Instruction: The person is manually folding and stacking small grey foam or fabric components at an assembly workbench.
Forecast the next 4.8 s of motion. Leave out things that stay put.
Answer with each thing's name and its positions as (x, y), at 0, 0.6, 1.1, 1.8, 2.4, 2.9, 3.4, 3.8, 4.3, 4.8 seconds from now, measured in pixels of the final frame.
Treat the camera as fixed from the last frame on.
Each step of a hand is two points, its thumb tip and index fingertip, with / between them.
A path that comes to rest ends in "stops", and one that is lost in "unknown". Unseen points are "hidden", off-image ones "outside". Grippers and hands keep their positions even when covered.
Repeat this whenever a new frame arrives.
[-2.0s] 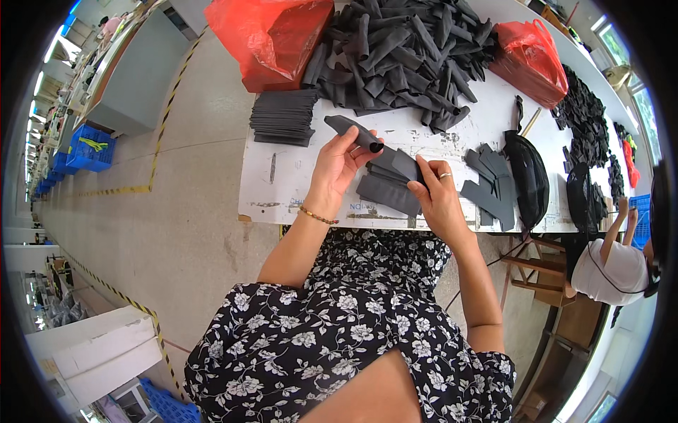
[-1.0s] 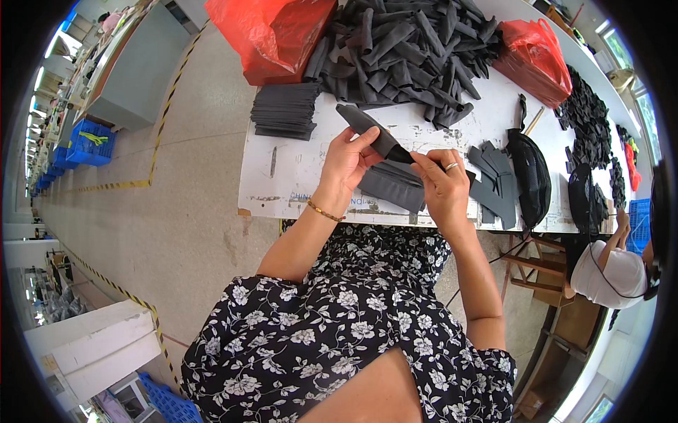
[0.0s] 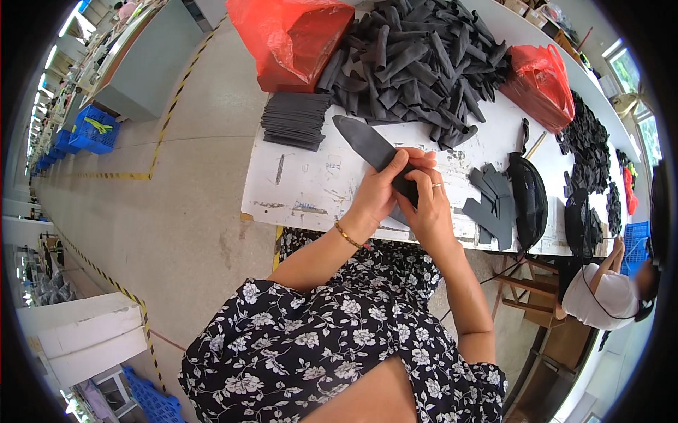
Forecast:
grey fabric sleeve: (373, 148) (381, 154) (380, 154) (381, 153) (376, 143) (383, 169) (404, 184) (399, 210) stops
grey fabric sleeve: hidden hidden hidden hidden hidden hidden hidden hidden (372, 94) (362, 128)
flat dark grey insert strip: (484, 219) (484, 219) (484, 219) (484, 219) (484, 219) (484, 219) (484, 219) (484, 219) (481, 219) (436, 176)
left hand: (401, 151)/(421, 155) (398, 144)/(419, 145) (395, 147)/(415, 146) (396, 144)/(414, 144) (374, 129)/(396, 122) (342, 136)/(352, 131) (372, 152)/(377, 148) (351, 115)/(350, 117) (373, 94)/(370, 97) (357, 125)/(373, 127)
right hand: (405, 195)/(412, 176) (419, 196)/(422, 188) (419, 193)/(422, 188) (418, 192)/(421, 185) (423, 167)/(416, 168) (418, 183)/(423, 181) (423, 197)/(429, 192) (430, 213)/(449, 206) (481, 233)/(482, 222) (416, 185)/(437, 162)

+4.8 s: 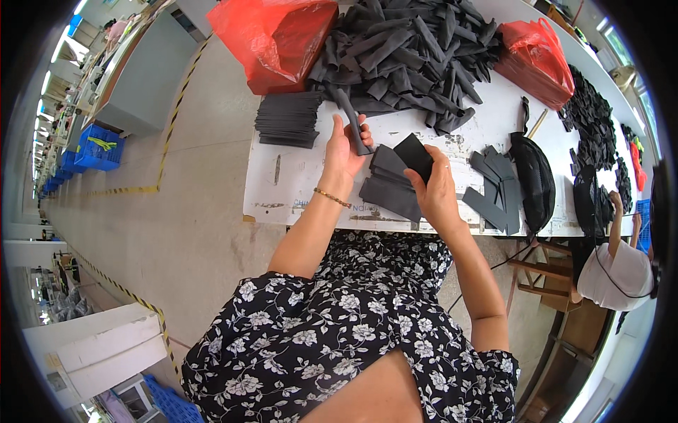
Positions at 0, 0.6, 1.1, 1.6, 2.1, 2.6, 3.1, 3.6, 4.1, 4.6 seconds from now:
grey fabric sleeve: (352, 121) (360, 129) (369, 131) (370, 131) (342, 119) (349, 131) (344, 127) (362, 144) (362, 139) (368, 145)
flat dark grey insert strip: (420, 160) (416, 170) (427, 164) (430, 160) (392, 162) (384, 165) (384, 172) (377, 170) hidden hidden
left hand: (346, 118)/(362, 118) (366, 127)/(372, 125) (375, 130)/(383, 127) (388, 141)/(391, 125) (383, 131)/(402, 130) (369, 124)/(384, 124) (362, 123)/(379, 123) (372, 136)/(388, 134) (383, 142)/(401, 138) (368, 131)/(386, 129)
right hand: (409, 172)/(428, 146) (412, 184)/(420, 163) (418, 166)/(417, 152) (415, 163)/(416, 142) (408, 184)/(417, 163) (406, 188)/(410, 172) (407, 195)/(415, 179) (400, 181)/(402, 175) stops

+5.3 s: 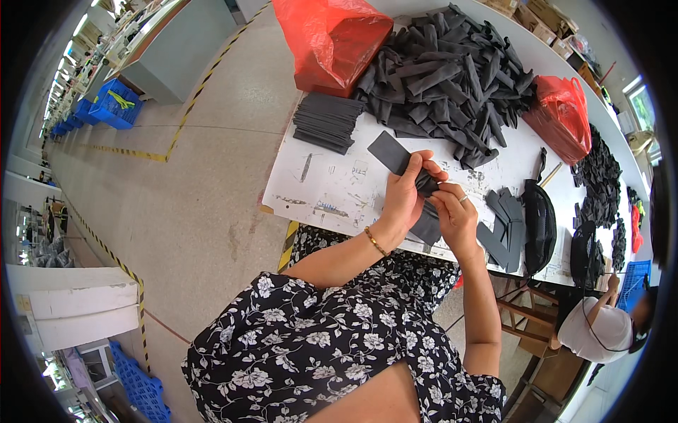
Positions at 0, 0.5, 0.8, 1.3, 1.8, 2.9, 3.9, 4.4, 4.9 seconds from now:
grey fabric sleeve: (403, 163) (396, 155) (408, 159) (406, 161) (416, 199) (416, 217) stops
grey fabric sleeve: hidden hidden hidden hidden hidden (393, 117) (419, 149) (397, 139) (400, 141)
flat dark grey insert strip: (493, 244) (493, 244) (493, 244) (493, 244) (493, 244) (480, 222) (448, 167) (462, 179) (458, 187)
right hand: (433, 198)/(435, 195) (445, 185)/(442, 186) (437, 176)/(443, 174) (431, 188)/(437, 182) (433, 224)/(439, 219) (481, 232)/(482, 227) (443, 185)/(448, 164) (452, 196)/(462, 176) (443, 193)/(449, 176)

